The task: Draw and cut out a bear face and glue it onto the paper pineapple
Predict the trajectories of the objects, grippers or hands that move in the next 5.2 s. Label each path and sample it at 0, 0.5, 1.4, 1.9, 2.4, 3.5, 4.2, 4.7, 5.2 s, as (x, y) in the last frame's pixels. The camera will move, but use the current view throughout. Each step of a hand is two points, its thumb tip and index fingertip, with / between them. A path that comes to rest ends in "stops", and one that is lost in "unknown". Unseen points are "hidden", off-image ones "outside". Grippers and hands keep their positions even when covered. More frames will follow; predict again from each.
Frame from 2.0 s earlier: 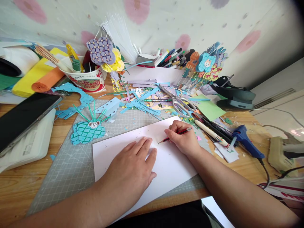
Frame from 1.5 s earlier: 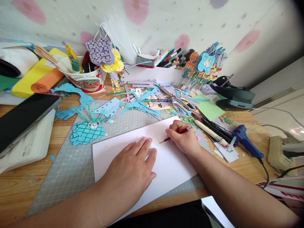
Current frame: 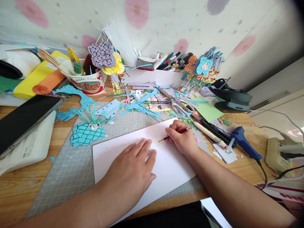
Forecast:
right hand: (166, 129)/(174, 136) (165, 128)/(174, 136) (164, 130)/(173, 137) (165, 129)/(174, 137) (162, 131)/(170, 138) (165, 130)/(174, 137) (165, 130)/(173, 137) (164, 130)/(172, 137) (161, 134)/(170, 139)

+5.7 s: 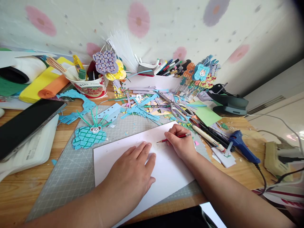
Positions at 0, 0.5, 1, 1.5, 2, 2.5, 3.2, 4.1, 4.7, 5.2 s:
right hand: (165, 133)/(173, 140) (165, 135)/(173, 141) (165, 135)/(173, 141) (167, 136)/(174, 141) (166, 136)/(173, 142) (165, 136)/(173, 142) (162, 139)/(170, 144) (165, 134)/(173, 140) (163, 136)/(171, 142) (162, 138)/(170, 143)

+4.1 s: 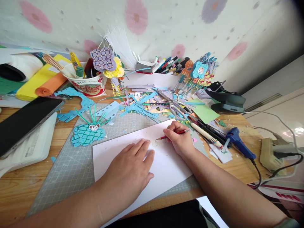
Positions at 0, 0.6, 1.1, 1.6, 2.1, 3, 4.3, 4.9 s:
red pencil: (172, 135) (169, 138) (169, 139) (182, 124) (173, 134) (170, 138) (166, 140) (166, 139)
left hand: (149, 172)/(152, 153) (150, 172)/(152, 153) (150, 172)/(153, 153) (148, 157)/(148, 156) (147, 153)/(150, 144) (138, 157)/(147, 158) stops
right hand: (164, 131)/(171, 137) (161, 133)/(169, 138) (160, 135)/(168, 139) (172, 119)/(173, 117) (163, 133)/(161, 133) (160, 134)/(169, 139) (158, 136)/(167, 142) (158, 136)/(166, 141)

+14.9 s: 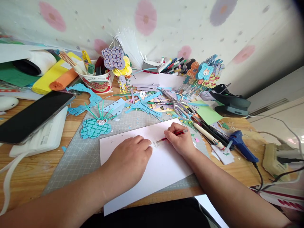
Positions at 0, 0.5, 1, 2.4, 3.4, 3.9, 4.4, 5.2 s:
right hand: (165, 131)/(172, 138) (164, 131)/(171, 138) (162, 133)/(169, 139) (168, 126)/(174, 132) (164, 136)/(172, 140) (166, 134)/(174, 139) (167, 132)/(174, 137) (165, 131)/(172, 136)

